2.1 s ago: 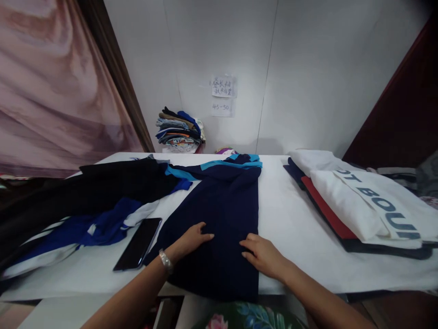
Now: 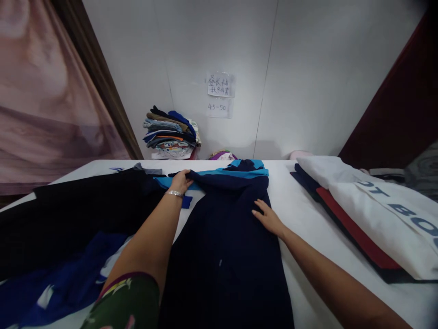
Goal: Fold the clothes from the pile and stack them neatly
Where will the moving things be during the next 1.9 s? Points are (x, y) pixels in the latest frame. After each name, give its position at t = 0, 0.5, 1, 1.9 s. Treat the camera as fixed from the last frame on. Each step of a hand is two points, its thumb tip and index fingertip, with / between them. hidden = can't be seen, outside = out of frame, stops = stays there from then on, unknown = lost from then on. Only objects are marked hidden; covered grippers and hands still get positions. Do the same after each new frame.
navy and turquoise hooded jacket: (227, 228) (228, 220) (232, 218) (233, 239)
left hand: (189, 169)/(190, 169) (194, 145)/(193, 141) (235, 238)/(245, 237) (208, 272)/(218, 252)
right hand: (252, 211)/(253, 202) (246, 189)/(249, 181) unknown

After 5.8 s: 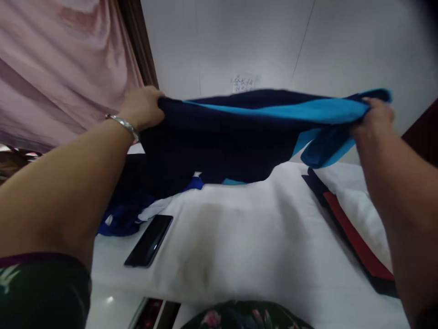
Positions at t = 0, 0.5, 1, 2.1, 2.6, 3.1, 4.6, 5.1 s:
navy and turquoise hooded jacket: (253, 133) (247, 209) (249, 216) (255, 215) (257, 221) (252, 224) (248, 219) (246, 219)
left hand: (160, 113)/(166, 105) (170, 208)/(181, 208) (156, 224)/(172, 222) (208, 215)/(207, 203) (209, 218)/(208, 206) (194, 179)/(194, 178) (199, 174)/(196, 172) (188, 178)/(189, 176)
right hand: (351, 108)/(341, 105) (324, 239)/(328, 236) (331, 258)/(335, 260) (424, 223)/(434, 225) unknown

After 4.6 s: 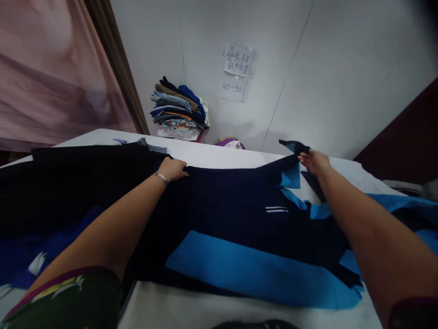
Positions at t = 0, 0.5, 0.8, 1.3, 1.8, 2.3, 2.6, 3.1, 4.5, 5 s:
navy and turquoise hooded jacket: (250, 228) (247, 229) (247, 226) (255, 232) (255, 246) (257, 247) (252, 236) (258, 240) (255, 243) (260, 244)
left hand: (188, 174)/(183, 171) (173, 182)/(174, 178) (171, 177)/(171, 177) (157, 187)/(161, 184) (143, 221)/(152, 221) (160, 204)/(162, 201) (187, 199)/(187, 196) (193, 199)/(190, 195) (206, 222)/(203, 221) (196, 224)/(194, 220)
right hand: (309, 146)/(307, 146) (304, 185)/(304, 185) (288, 178)/(288, 181) (335, 194)/(337, 190) (339, 256)/(333, 251) (354, 239)/(346, 225) (293, 201)/(288, 197) (301, 206)/(303, 206) (316, 299)/(303, 273) unknown

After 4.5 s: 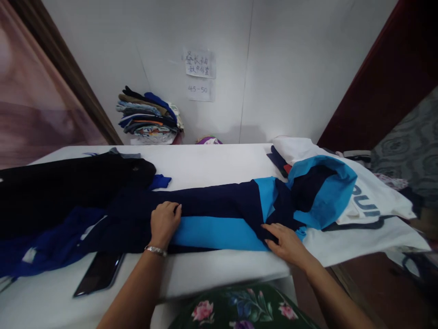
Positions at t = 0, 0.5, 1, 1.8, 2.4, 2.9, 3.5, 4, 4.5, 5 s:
left hand: (180, 205)/(178, 207) (170, 209)/(169, 207) (161, 212)/(154, 208) (141, 201)/(142, 198) (145, 193)/(146, 194) (146, 182)/(148, 182) (154, 193)/(154, 187) (116, 233)/(111, 229) (107, 233)/(105, 236) (93, 249)/(95, 250)

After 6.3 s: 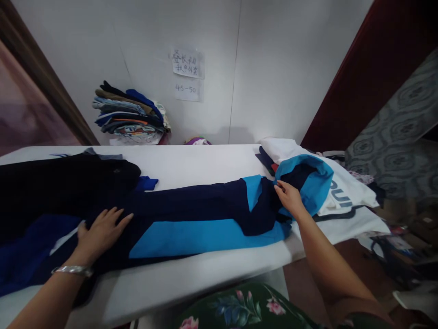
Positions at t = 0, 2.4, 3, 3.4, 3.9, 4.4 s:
navy and turquoise hooded jacket: (202, 219) (210, 217) (211, 214) stops
right hand: (274, 185)/(273, 180) (261, 194)/(255, 193) (240, 179)/(236, 174) (248, 183)/(243, 178) (252, 180)/(249, 174) (251, 185)/(247, 186)

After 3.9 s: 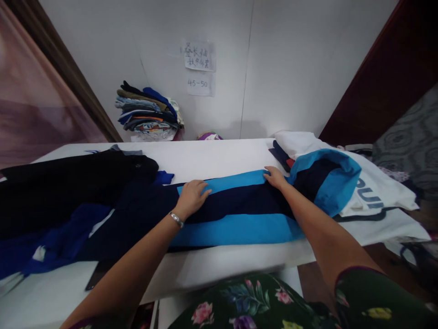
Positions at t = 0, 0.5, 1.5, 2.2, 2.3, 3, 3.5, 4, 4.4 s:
left hand: (211, 192)/(209, 187) (223, 199)/(224, 200) (194, 186)/(188, 181) (201, 191)/(199, 181) (207, 198)/(206, 187) (207, 202)/(207, 191) (222, 208)/(222, 198) (235, 230)/(234, 230) (235, 220)/(234, 228)
right hand: (265, 175)/(262, 169) (265, 181)/(260, 181) (267, 170)/(267, 170) (270, 177)/(274, 178) (270, 176)/(275, 178) (267, 187)/(265, 180) (326, 217)/(316, 212) (296, 219)/(292, 221) (292, 223)/(289, 215)

